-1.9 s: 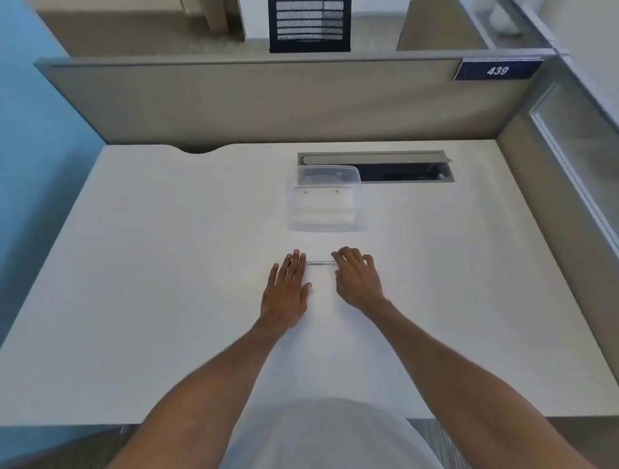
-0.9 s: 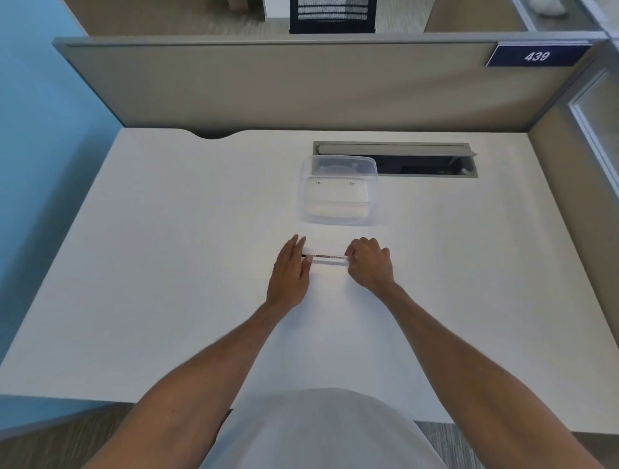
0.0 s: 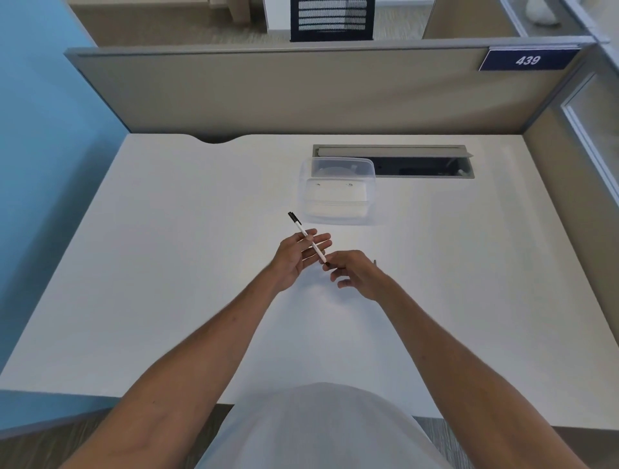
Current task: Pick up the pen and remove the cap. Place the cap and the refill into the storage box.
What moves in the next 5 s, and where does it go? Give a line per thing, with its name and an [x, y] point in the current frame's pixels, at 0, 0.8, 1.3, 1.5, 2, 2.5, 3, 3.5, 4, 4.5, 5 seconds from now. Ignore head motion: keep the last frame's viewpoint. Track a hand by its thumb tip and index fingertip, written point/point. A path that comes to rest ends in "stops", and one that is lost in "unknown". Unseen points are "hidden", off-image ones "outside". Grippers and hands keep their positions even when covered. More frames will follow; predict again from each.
white pen with black tip: [308, 237] [304, 228] [301, 233] [305, 234] [302, 230] [299, 230] [293, 243] [288, 250] [288, 249] [283, 250] [293, 235]
short black pen cap: hidden hidden hidden hidden hidden hidden [318, 262] [354, 239] [357, 240] [357, 240] hidden
left hand: [313, 239]/[319, 237] [306, 235]/[319, 234] [305, 236]/[315, 236] [304, 235]/[317, 233] [306, 234]/[315, 235] [304, 234]/[313, 232] [295, 239]/[301, 238] [287, 249]/[289, 247] [289, 251]/[291, 247] [284, 251]/[286, 247] [295, 237]/[293, 237]
right hand: [331, 260]/[323, 265] [321, 254]/[314, 268] [317, 255]/[311, 273] [321, 256]/[305, 271] [317, 250]/[313, 268] [320, 259]/[316, 275] [324, 267]/[324, 270] [361, 244]/[361, 245] [363, 244]/[366, 244] [366, 239]/[368, 239] [355, 248]/[350, 247]

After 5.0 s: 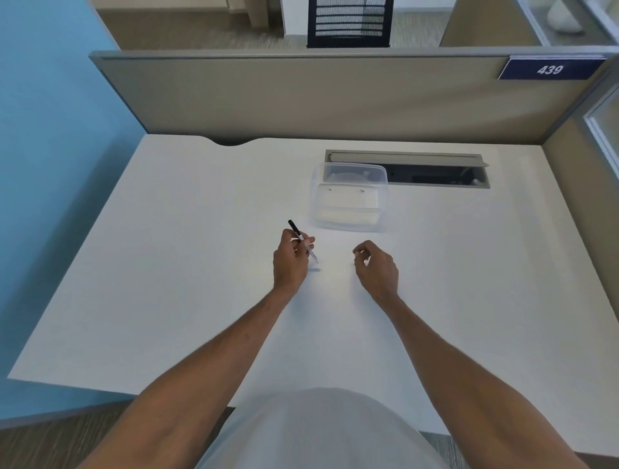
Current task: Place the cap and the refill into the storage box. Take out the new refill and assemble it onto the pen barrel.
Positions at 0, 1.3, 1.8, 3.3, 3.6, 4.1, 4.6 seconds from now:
white pen with black tip: [303, 240] [279, 224] [263, 249] [283, 230] [291, 238] [303, 249] [309, 259]
thin dark pen refill: hidden [318, 266] [312, 261] [316, 196] stops
left hand: [304, 242]/[302, 242] [280, 222]/[279, 223] [260, 250]/[267, 246] [283, 231]/[288, 229] [290, 238]/[295, 236] [307, 251]/[307, 248] [313, 261]/[313, 257]
right hand: [365, 255]/[359, 254] [355, 262]/[349, 262] [319, 263]/[323, 260] [350, 183]/[346, 188] [366, 195]/[362, 200] [388, 269]/[396, 273] [387, 287]/[391, 289]

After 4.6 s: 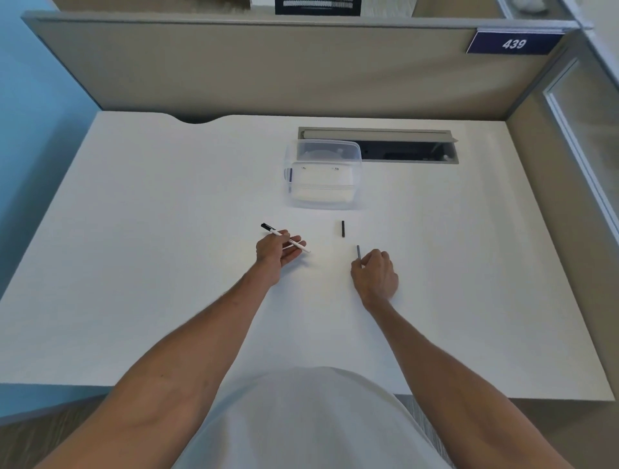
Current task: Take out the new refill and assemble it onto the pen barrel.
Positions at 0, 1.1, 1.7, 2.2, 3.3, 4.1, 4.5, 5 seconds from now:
white pen with black tip: [285, 238] [281, 228] [284, 228] [294, 220] [278, 222] stops
short black pen cap: [343, 228] [343, 228] [343, 228] hidden [344, 228] [318, 227] [304, 231] [305, 232]
thin dark pen refill: [359, 257] [309, 248] [313, 242] [307, 223] hidden hidden hidden hidden
left hand: [290, 240]/[290, 236] [286, 227]/[288, 227] [288, 229]/[291, 226] [293, 218]/[295, 220] [284, 222]/[287, 218] [282, 225]/[287, 219] stops
right hand: [364, 262]/[367, 264] [321, 256]/[320, 254] [321, 250]/[321, 245] [306, 230]/[305, 222] [346, 234]/[352, 231] [330, 234]/[326, 227] [316, 238]/[313, 233] [317, 239]/[313, 236]

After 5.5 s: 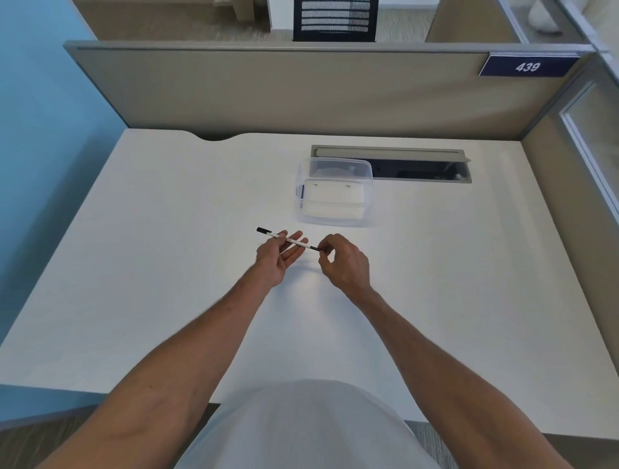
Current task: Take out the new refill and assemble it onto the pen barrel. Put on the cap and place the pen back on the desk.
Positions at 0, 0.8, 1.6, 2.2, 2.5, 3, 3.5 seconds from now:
white pen with black tip: [287, 239] [307, 241] [345, 253] [354, 255] [354, 256] [327, 247] [323, 244]
short black pen cap: [316, 250] [333, 241] [373, 235] [381, 233] [375, 235] [365, 237] [357, 240]
left hand: [286, 239]/[290, 236] [296, 241]/[290, 236] [320, 265]/[328, 267] [326, 260]/[333, 270] [326, 262]/[333, 272] [314, 257]/[318, 255] [302, 254]/[302, 248]
right hand: [327, 255]/[323, 251] [326, 245]/[327, 245] [375, 228]/[349, 230] [375, 229]/[371, 252] [374, 232]/[373, 253] [352, 233]/[352, 229] [350, 245]/[351, 243]

